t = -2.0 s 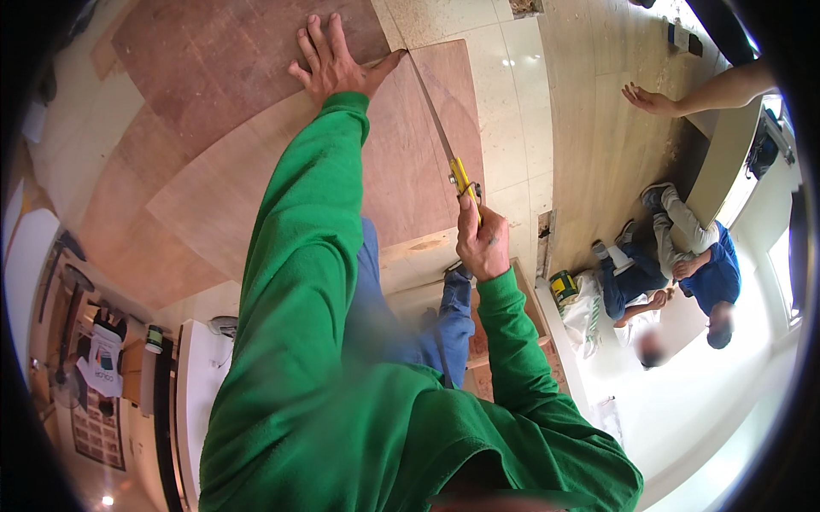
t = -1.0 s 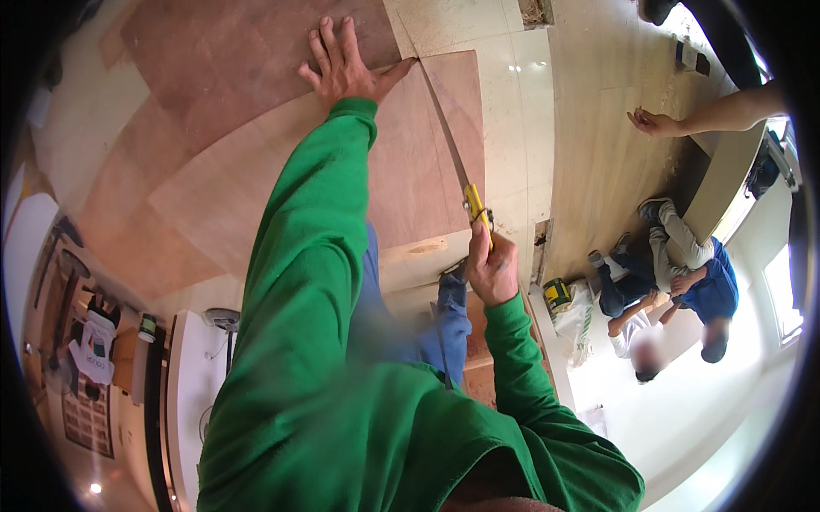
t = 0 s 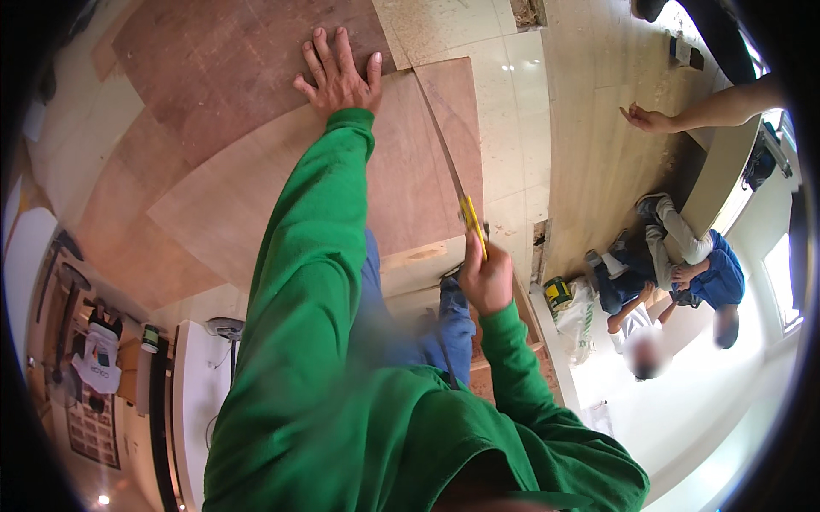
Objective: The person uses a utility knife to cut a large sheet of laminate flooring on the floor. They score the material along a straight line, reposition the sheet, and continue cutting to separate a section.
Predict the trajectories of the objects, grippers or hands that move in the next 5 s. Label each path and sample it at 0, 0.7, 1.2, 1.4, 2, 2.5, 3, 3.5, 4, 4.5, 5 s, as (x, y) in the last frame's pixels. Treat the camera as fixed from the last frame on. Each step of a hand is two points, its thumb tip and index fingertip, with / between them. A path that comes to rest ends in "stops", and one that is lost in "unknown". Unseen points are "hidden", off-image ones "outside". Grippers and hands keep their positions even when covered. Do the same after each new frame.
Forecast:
yellow-handled hand saw: (464, 198) (426, 100) (424, 96) (461, 207) (461, 201) (462, 207) (461, 205) (440, 133) (449, 157) (431, 111) (433, 114)
right hand: (467, 231)/(466, 252) (426, 139)/(432, 166) (425, 133)/(431, 153) (462, 243)/(462, 257) (460, 234)/(460, 251) (460, 240)/(462, 259) (459, 231)/(460, 248) (449, 182)/(443, 198) (455, 207)/(457, 221) (437, 157)/(437, 161) (438, 157)/(438, 167)

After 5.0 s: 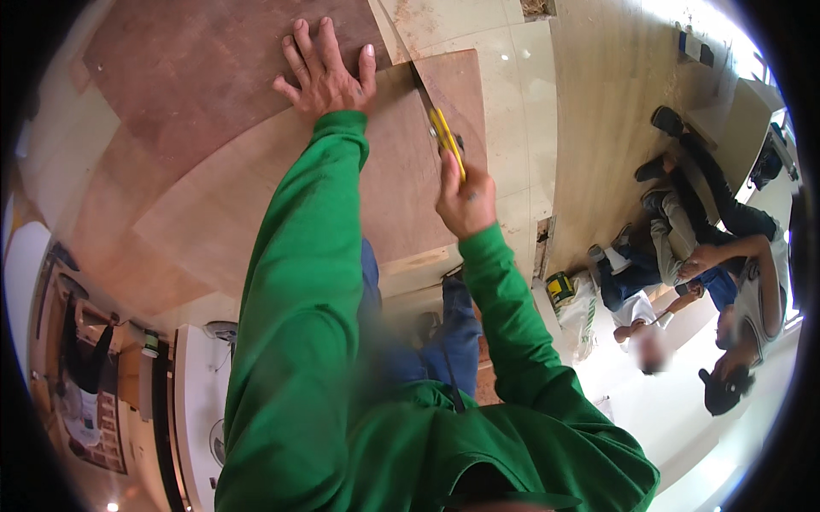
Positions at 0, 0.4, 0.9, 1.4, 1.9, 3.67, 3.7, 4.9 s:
yellow-handled hand saw: (437, 114) (433, 108) (441, 133) (452, 155) (451, 139) (474, 240) (477, 244) (450, 162)
right hand: (443, 164)/(443, 174) (438, 157)/(438, 164) (446, 179)/(447, 186) (456, 197)/(456, 212) (454, 182)/(454, 197) (470, 252)/(468, 261) (474, 265)/(473, 274) (452, 202)/(452, 216)

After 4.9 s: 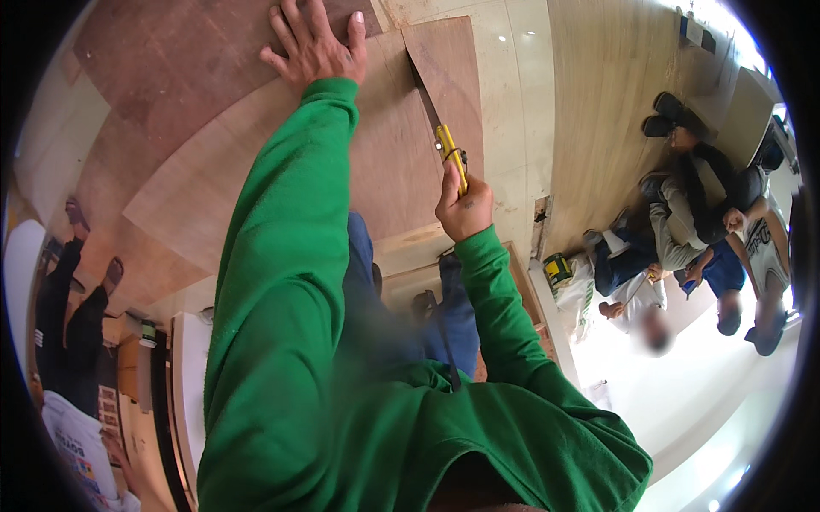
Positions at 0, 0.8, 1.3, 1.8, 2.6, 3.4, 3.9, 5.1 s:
yellow-handled hand saw: (442, 131) (472, 221) (473, 227) (476, 227) (449, 158) (467, 200) (465, 211) (445, 164)
right hand: (444, 171)/(445, 187) (473, 254)/(470, 267) (477, 258)/(473, 270) (478, 258)/(474, 267) (455, 197)/(459, 213) (467, 230)/(467, 240) (464, 242)/(466, 258) (447, 197)/(449, 212)

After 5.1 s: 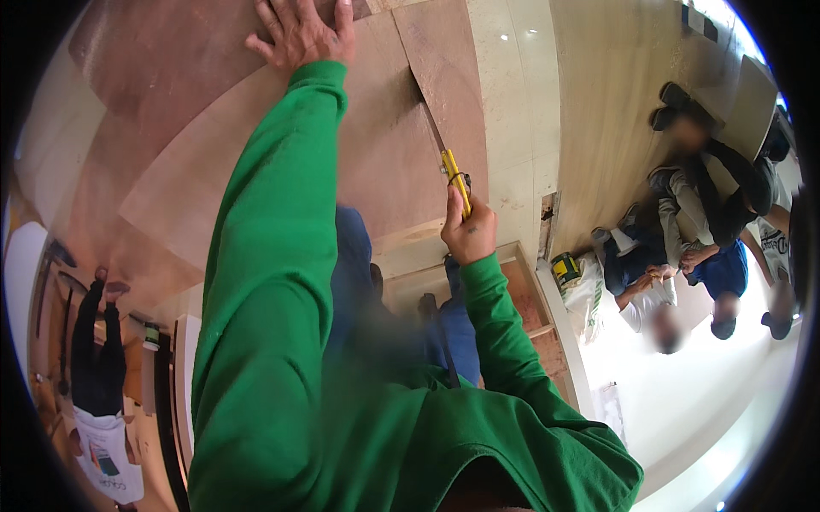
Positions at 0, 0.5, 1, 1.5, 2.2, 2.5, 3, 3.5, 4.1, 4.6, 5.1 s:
yellow-handled hand saw: (447, 154) (448, 152) (447, 150) (444, 144) (471, 230) (445, 159) (440, 141) (444, 153) (455, 183) (459, 200) (462, 197)
left hand: outside outside (354, 44)/(322, 15) (358, 44)/(323, 12) (360, 43)/(324, 13) (359, 45)/(325, 14) (356, 45)/(322, 14) (352, 45)/(314, 16) unknown
right hand: (450, 188)/(452, 205) (461, 201)/(451, 215) (454, 207)/(454, 220) (450, 183)/(452, 196) (475, 265)/(471, 274) (449, 195)/(450, 210) (447, 186)/(447, 198) (446, 194)/(447, 206) (460, 229)/(460, 243) (463, 240)/(461, 251) (467, 238)/(464, 251)

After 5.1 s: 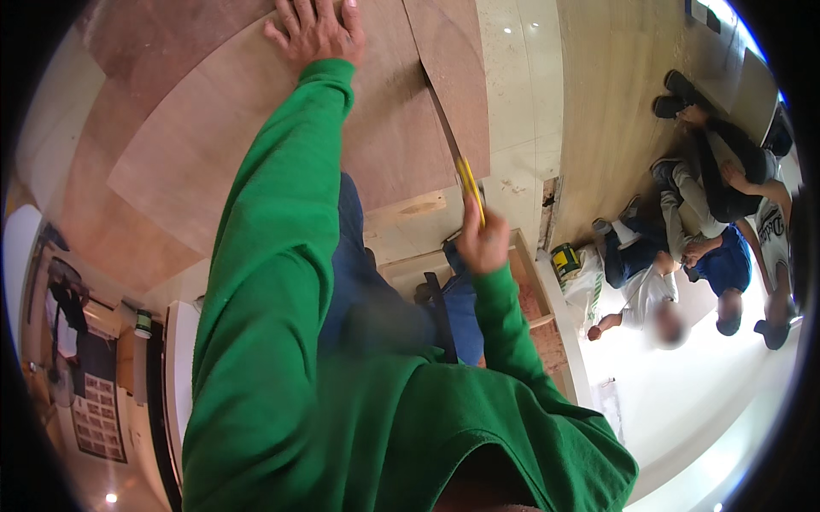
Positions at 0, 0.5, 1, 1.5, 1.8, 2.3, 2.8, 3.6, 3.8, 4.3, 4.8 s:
yellow-handled hand saw: (461, 160) (460, 163) (461, 173) (461, 170) (450, 138) (450, 133) (462, 181) (448, 157) (457, 159) (460, 171) (474, 185)
right hand: (466, 203)/(463, 219) (464, 208)/(463, 222) (464, 216)/(464, 234) (465, 213)/(465, 230) (453, 179)/(454, 199) (452, 172)/(452, 189) (467, 215)/(465, 229) (448, 193)/(450, 203) (460, 191)/(462, 205) (460, 199)/(459, 210) (479, 233)/(479, 247)

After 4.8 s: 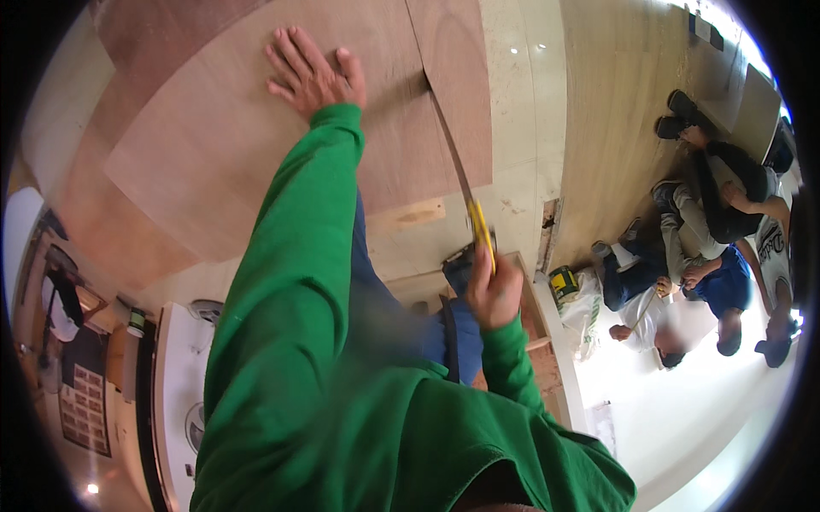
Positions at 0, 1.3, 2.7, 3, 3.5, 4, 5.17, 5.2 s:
yellow-handled hand saw: (473, 202) (456, 158) (477, 231) (471, 206) (474, 215) (471, 232) (447, 146) (446, 144)
right hand: (476, 251)/(475, 265) (457, 203)/(463, 224) (476, 262)/(474, 276) (472, 245)/(472, 260) (476, 254)/(475, 265) (471, 268)/(470, 275) (450, 180)/(450, 193) (450, 179)/(449, 193)

